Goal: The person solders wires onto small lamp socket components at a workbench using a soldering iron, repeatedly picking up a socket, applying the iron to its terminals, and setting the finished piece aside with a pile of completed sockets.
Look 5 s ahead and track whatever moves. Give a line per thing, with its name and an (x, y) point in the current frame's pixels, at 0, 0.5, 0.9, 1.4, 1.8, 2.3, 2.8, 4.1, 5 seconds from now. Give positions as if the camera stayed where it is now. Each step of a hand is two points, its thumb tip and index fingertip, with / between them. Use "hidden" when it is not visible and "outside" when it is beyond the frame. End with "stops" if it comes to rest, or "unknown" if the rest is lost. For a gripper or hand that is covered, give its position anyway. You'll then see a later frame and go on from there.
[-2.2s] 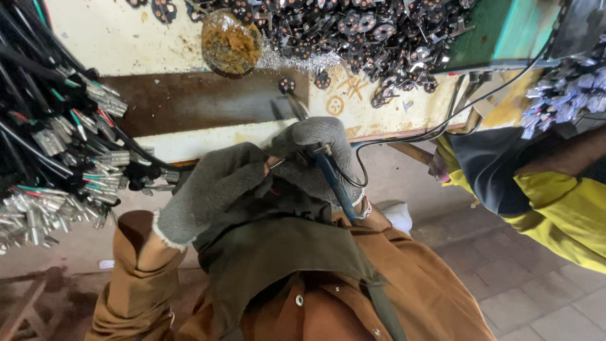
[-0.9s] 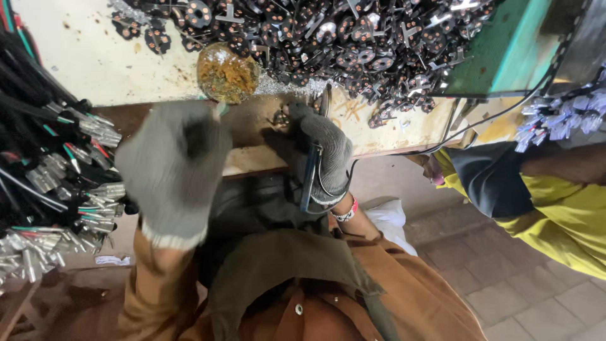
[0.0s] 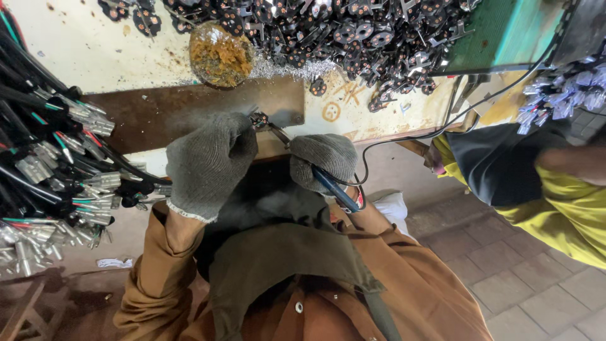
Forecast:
blue-handled soldering iron: (312, 169) (312, 169) (312, 170) (312, 171) (310, 170) (309, 171) (309, 167) (356, 186) (295, 147)
left hand: (246, 127)/(244, 129) (247, 126)/(244, 129) (248, 130)/(245, 128) (253, 130)/(246, 132) (260, 138)/(250, 133) (262, 141)/(254, 130) (257, 134)/(248, 132) (252, 128)/(248, 132) (265, 140)/(255, 132)
right hand: (293, 157)/(296, 146) (294, 157)/(297, 147) (298, 155)/(298, 148) (292, 158)/(294, 148) (290, 160)/(291, 148) (289, 160)/(289, 149) (291, 154)/(293, 143) (307, 157)/(313, 156) (278, 136)/(277, 121)

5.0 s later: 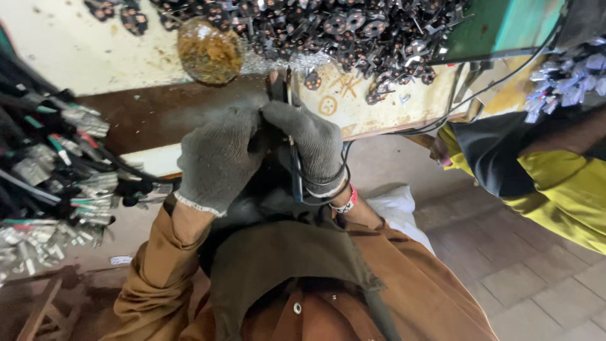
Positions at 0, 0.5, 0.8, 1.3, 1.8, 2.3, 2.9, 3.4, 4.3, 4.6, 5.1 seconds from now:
blue-handled soldering iron: (294, 142) (301, 140) (302, 143) (302, 144) (324, 163) (299, 140) (317, 148) (312, 166) (312, 166) (320, 167) (316, 164)
left hand: (264, 135)/(254, 129) (254, 136)/(251, 118) (256, 125)/(253, 113) (256, 127)/(250, 123) (258, 127)/(254, 125) (260, 131)/(256, 125) (260, 128)/(256, 122) (261, 127)/(257, 123) (261, 129)/(255, 129) stops
right hand: (277, 132)/(275, 116) (269, 132)/(284, 112) (265, 128)/(279, 110) (265, 131)/(279, 108) (297, 149)/(302, 134) (271, 133)/(285, 121) (296, 160)/(304, 129) (301, 159)/(304, 156) (290, 153)/(299, 156) (298, 156)/(306, 155) (299, 153)/(302, 152)

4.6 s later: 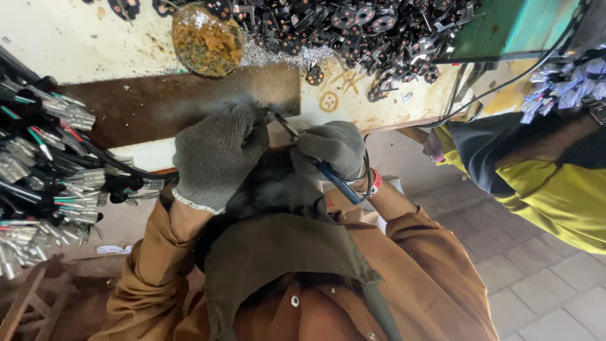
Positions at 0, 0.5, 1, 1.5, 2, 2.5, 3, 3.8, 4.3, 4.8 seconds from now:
blue-handled soldering iron: (317, 163) (313, 160) (362, 177) (353, 163) (300, 131) (321, 140) (310, 149) (317, 161) (325, 142) (330, 140)
round black lamp socket disc: (261, 111) (265, 113) (245, 116) (252, 117) (252, 115) (252, 114) (259, 111) (253, 115) (251, 115) (122, 9)
black cable with colored wires: (170, 175) (171, 175) (151, 176) (158, 175) (157, 175) (162, 175) (169, 174) (166, 175) (174, 170) (141, 88)
left hand: (257, 122)/(255, 122) (255, 122)/(250, 122) (236, 125)/(238, 125) (242, 121)/(241, 125) (249, 131)/(245, 120) (246, 122)/(242, 120) (255, 142)/(243, 117) (247, 145)/(251, 141) (258, 138)/(258, 138) (156, 72)/(161, 55)
right hand: (295, 151)/(303, 150) (296, 148)/(299, 148) (303, 165)/(296, 163) (310, 153)/(307, 145) (259, 119)/(280, 101) (287, 120)/(285, 92) (271, 140)/(276, 124) (269, 148)/(271, 149) (270, 140)/(279, 125) (289, 115)/(293, 109)

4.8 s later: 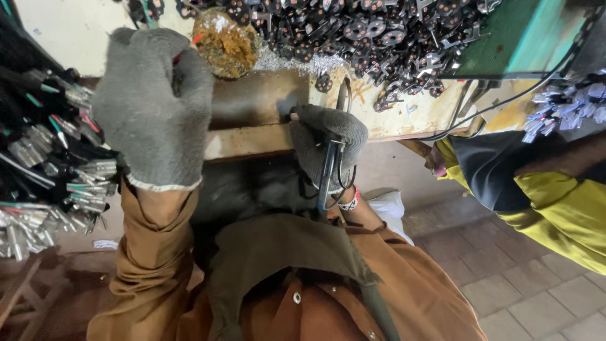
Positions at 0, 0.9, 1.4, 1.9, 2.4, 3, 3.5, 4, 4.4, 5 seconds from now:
blue-handled soldering iron: (334, 147) (308, 138) (305, 139) (312, 139) (312, 164) (310, 165) (310, 166) (307, 167) (307, 169) (313, 166)
round black lamp socket disc: (146, 9) (267, 111) (267, 110) (268, 109) (268, 110) (268, 110) (267, 111) (267, 113) stops
black cable with colored wires: (156, 85) (157, 169) (161, 170) (167, 170) (169, 172) stops
left hand: (172, 70)/(179, 55) (254, 127)/(253, 119) (255, 122)/(254, 120) (258, 113)/(256, 113) (263, 120)/(252, 121) (262, 123)/(255, 123) (265, 127)/(254, 128) (263, 129)/(252, 128) (263, 134)/(255, 127) (261, 128)/(252, 124)
right hand: (295, 120)/(300, 115) (268, 122)/(286, 103) (265, 132)/(284, 109) (276, 132)/(297, 104) (295, 147)/(303, 138) (295, 138)/(297, 159) (291, 153)/(295, 142) (289, 141)/(292, 156) (284, 161)/(292, 148) (293, 142)/(304, 153)

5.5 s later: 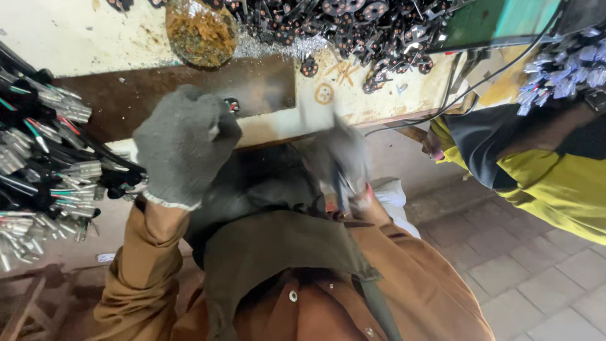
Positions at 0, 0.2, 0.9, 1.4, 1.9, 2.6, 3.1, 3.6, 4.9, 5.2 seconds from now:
blue-handled soldering iron: (333, 161) (319, 100) (306, 123) (322, 119) (319, 130) (319, 132) (329, 120) (320, 112) (308, 142) (315, 137)
round black lamp socket disc: (231, 105) (236, 104) (236, 101) (237, 101) (255, 114) (261, 128) hidden hidden hidden hidden
round black lamp socket disc: hidden hidden (268, 94) (263, 80) stops
black cable with colored wires: (140, 169) (144, 170) (146, 170) (147, 170) (163, 173) (153, 170) hidden hidden hidden hidden
left hand: (223, 115)/(221, 119) (229, 108)/(231, 109) (220, 101)/(224, 107) (221, 105)/(222, 115) (251, 124)/(247, 123) (218, 151)/(212, 139) (233, 139)/(227, 117) (185, 163)/(176, 142) (231, 133)/(229, 121) (240, 149)/(240, 138)
right hand: (307, 145)/(314, 146) (300, 94)/(297, 82) (277, 115)/(288, 92) (286, 114)/(287, 97) (299, 134)/(298, 127) (283, 106)/(294, 110) (301, 103)/(324, 91) (299, 104)/(302, 87) (254, 139)/(258, 125) (262, 142)/(269, 123)

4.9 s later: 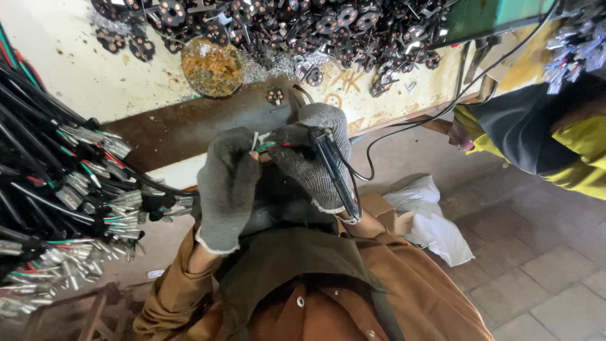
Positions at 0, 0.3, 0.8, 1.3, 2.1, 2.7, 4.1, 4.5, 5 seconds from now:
blue-handled soldering iron: (324, 150) (330, 145) (340, 139) (330, 137) (322, 165) (320, 166) (320, 162) (320, 164) (315, 166)
black cable with colored wires: (189, 193) (189, 192) (182, 193) (185, 160) (179, 194) (179, 194) (181, 194) (181, 194) (187, 196)
left hand: (251, 150)/(248, 140) (261, 164)/(259, 154) (254, 150)/(250, 140) (201, 121)/(198, 125) (246, 130)/(245, 122) (247, 132)/(247, 123) (253, 130)/(248, 121) (250, 128)/(249, 122) (260, 129)/(253, 125)
right hand: (273, 153)/(275, 140) (280, 155)/(285, 136) (289, 128)/(293, 123) (291, 118)/(295, 94) (302, 152)/(304, 141) (299, 157)/(303, 143) (298, 154)/(302, 138) (297, 153)/(300, 140) (290, 159)/(293, 144)

